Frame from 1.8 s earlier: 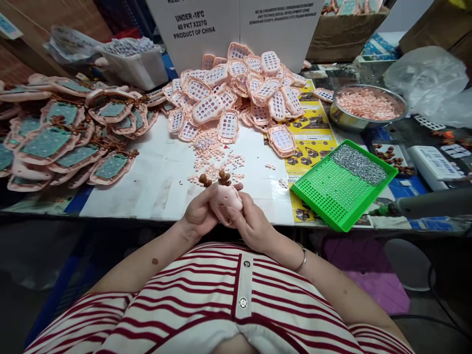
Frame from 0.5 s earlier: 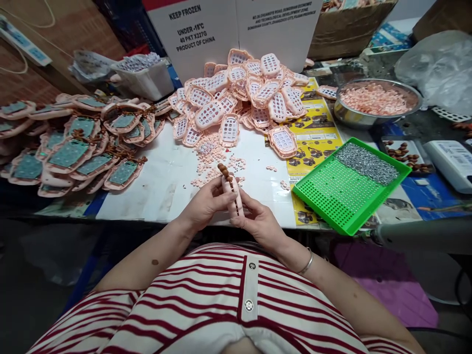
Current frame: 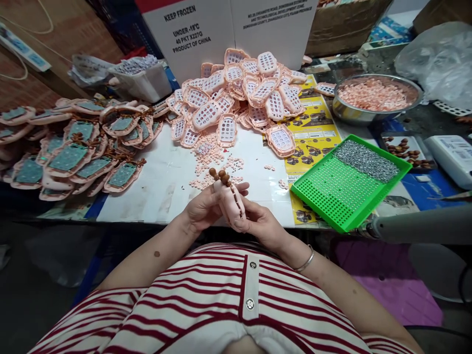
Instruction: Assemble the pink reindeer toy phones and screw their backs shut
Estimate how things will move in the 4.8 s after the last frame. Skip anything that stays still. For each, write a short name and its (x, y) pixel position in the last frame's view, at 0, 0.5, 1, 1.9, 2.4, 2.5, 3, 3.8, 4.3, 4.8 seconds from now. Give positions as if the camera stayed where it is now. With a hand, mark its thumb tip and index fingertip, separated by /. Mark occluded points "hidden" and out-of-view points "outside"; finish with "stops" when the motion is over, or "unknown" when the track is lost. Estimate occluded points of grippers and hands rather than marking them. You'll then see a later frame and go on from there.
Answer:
pink reindeer phone back shell with antlers: (229, 202) (227, 212) (232, 190) (213, 204) (217, 220) (216, 221) (198, 202) (180, 192) stops
pink phone front shell with keypad holes: (237, 201) (236, 209) (239, 189) (252, 184) (255, 184) (256, 184) (251, 185) (280, 165) (290, 176) (272, 184)
translucent keypad membrane: hidden hidden hidden hidden hidden hidden hidden (250, 183) (259, 190) (253, 186)
left hand: (225, 190)/(240, 185) (219, 196)/(226, 192) (227, 180)/(235, 164) (208, 193)/(226, 180) (219, 209)/(231, 205) (219, 210)/(229, 209) (194, 187)/(207, 183) (183, 170)/(180, 161) (253, 194)/(264, 181) (241, 181)/(245, 181)
right hand: (232, 223)/(226, 192) (246, 196)/(240, 188) (235, 204)/(239, 180) (252, 193)/(258, 175) (213, 185)/(226, 191) (215, 187)/(226, 190) (253, 192)/(257, 173) (294, 163)/(271, 156) (308, 172)/(281, 165) (285, 178)/(267, 175)

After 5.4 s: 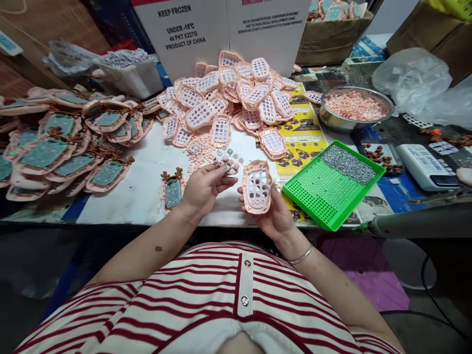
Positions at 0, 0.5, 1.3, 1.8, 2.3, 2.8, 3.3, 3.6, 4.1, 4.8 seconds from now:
pink reindeer phone back shell with antlers: (173, 193) (173, 193) (173, 193) (173, 193) (173, 193) (165, 180) (194, 181) (200, 180) (210, 184) (233, 189)
pink phone front shell with keypad holes: (257, 187) (252, 190) (253, 191) (238, 191) (236, 188) (232, 188) (244, 187) (244, 185) (240, 188) (244, 193)
translucent keypad membrane: (229, 160) (251, 182) (254, 189) (235, 188) (234, 187) (230, 187) (243, 186) (242, 184) (240, 187) hidden
left hand: (231, 164)/(228, 167) (235, 179)/(240, 179) (238, 194)/(252, 191) (229, 219)/(234, 183) (170, 187)/(141, 173) (178, 188)/(162, 170) (172, 166)/(205, 163) (179, 163)/(209, 163) (215, 176)/(218, 166) (245, 186)/(237, 167)
right hand: (268, 181)/(251, 179) (266, 183)/(246, 182) (264, 185)/(249, 181) (250, 182)/(235, 181) (248, 180)/(231, 179) (245, 180)/(229, 179) (256, 180)/(240, 178) (255, 179)/(240, 176) (250, 185)/(238, 183) (240, 197)/(237, 182)

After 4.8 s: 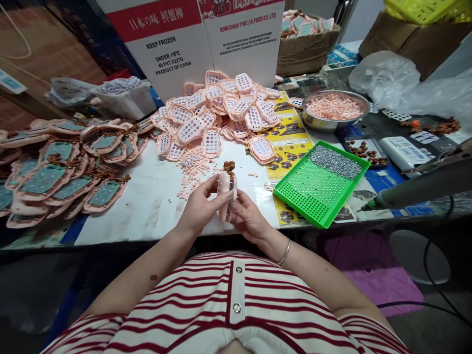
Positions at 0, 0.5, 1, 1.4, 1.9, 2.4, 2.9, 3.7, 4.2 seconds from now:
pink reindeer phone back shell with antlers: (224, 195) (226, 196) (219, 199) (220, 203) (214, 205) (229, 208) (232, 207) (223, 205) (213, 205)
pink phone front shell with keypad holes: (233, 198) (234, 197) (230, 200) (224, 208) (220, 200) (228, 200) (229, 203) (222, 199) (216, 200)
left hand: (234, 190)/(227, 173) (229, 190)/(227, 176) (227, 196)/(230, 186) (227, 197)/(229, 186) (224, 208)/(223, 194) (233, 211)/(231, 199) (236, 210)/(242, 203) (223, 206)/(222, 198) (205, 201)/(208, 191)
right hand: (229, 202)/(228, 188) (229, 206)/(229, 191) (229, 202)/(224, 195) (227, 206)/(226, 205) (227, 213)/(217, 197) (233, 199)/(233, 198) (226, 199)/(227, 199) (225, 206)/(225, 200) (212, 215)/(211, 204)

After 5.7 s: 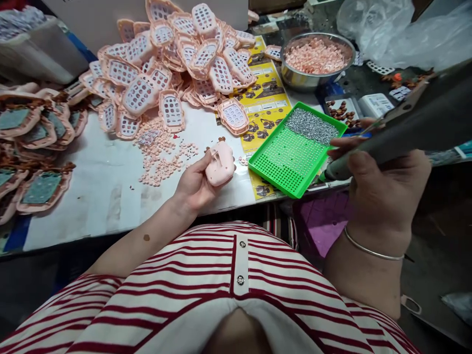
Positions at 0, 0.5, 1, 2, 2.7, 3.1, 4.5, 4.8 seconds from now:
pink reindeer phone back shell with antlers: (220, 164) (227, 161) (224, 185) (215, 182) (232, 186) (233, 186) (230, 191) (230, 191)
pink phone front shell with keypad holes: (225, 165) (229, 166) (225, 188) (216, 185) (233, 188) (234, 189) (231, 193) (230, 194)
grey electric screwdriver: (409, 123) (395, 84) (395, 84) (395, 84) (377, 115) (368, 117) (314, 124) (327, 119)
left hand: (210, 151)/(222, 147) (231, 168)/(230, 166) (214, 190)/(220, 178) (220, 174)/(229, 172) (240, 181)/(243, 176) (240, 180)/(243, 176) (240, 186)/(243, 177) (240, 186)/(243, 176)
right hand: (342, 151)/(348, 137) (251, 181)/(280, 129) (238, 187)/(241, 179) (377, 157)/(340, 148) (295, 141)/(302, 133) (294, 143)/(301, 131) (232, 166)/(237, 147) unknown

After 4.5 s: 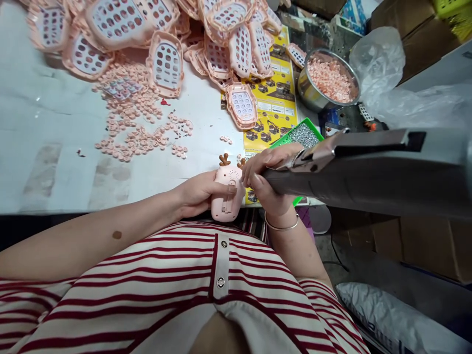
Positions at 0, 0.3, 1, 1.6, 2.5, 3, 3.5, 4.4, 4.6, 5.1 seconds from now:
pink reindeer phone back shell with antlers: (227, 193) (227, 193) (228, 194) (227, 199) (222, 200) (222, 201) (221, 192) (221, 178) (222, 173) (221, 172)
pink phone front shell with keypad holes: (227, 196) (226, 196) (227, 197) (227, 202) (223, 203) (222, 203) (222, 195) (221, 181) (223, 176) (222, 175)
grey electric screwdriver: (372, 177) (377, 171) (386, 162) (381, 188) (344, 160) (347, 177) (377, 207) (391, 162) (408, 183) (374, 209)
left hand: (241, 192)/(242, 180) (241, 192)/(243, 179) (239, 191)/(239, 179) (239, 198)/(240, 188) (240, 199)/(238, 190) (239, 199)/(236, 195) unknown

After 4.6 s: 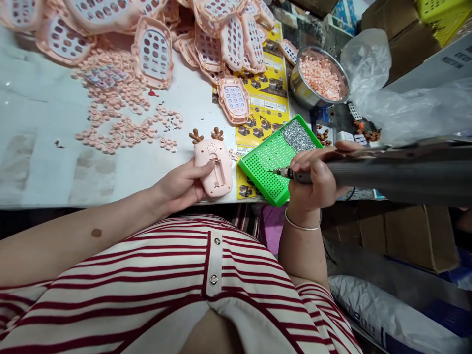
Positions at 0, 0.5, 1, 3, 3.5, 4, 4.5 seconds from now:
pink reindeer phone back shell with antlers: (213, 167) (212, 166) (217, 170) (213, 162) (203, 161) (188, 161) (165, 181)
pink phone front shell with keypad holes: (214, 170) (213, 169) (218, 173) (214, 164) (204, 165) (190, 165) (166, 184)
grey electric screwdriver: (387, 173) (356, 194) (353, 210) (329, 195) (375, 222) (412, 231) (412, 231)
left hand: (216, 164)/(222, 154) (218, 159)/(223, 151) (220, 163)/(223, 153) (220, 156)/(219, 145) (204, 148)/(210, 143) (192, 155)/(198, 144) (149, 181)/(169, 163)
right hand: (315, 159)/(327, 147) (246, 197)/(269, 171) (237, 206)/(254, 189) (213, 194)/(231, 181) (302, 214)/(304, 183) unknown

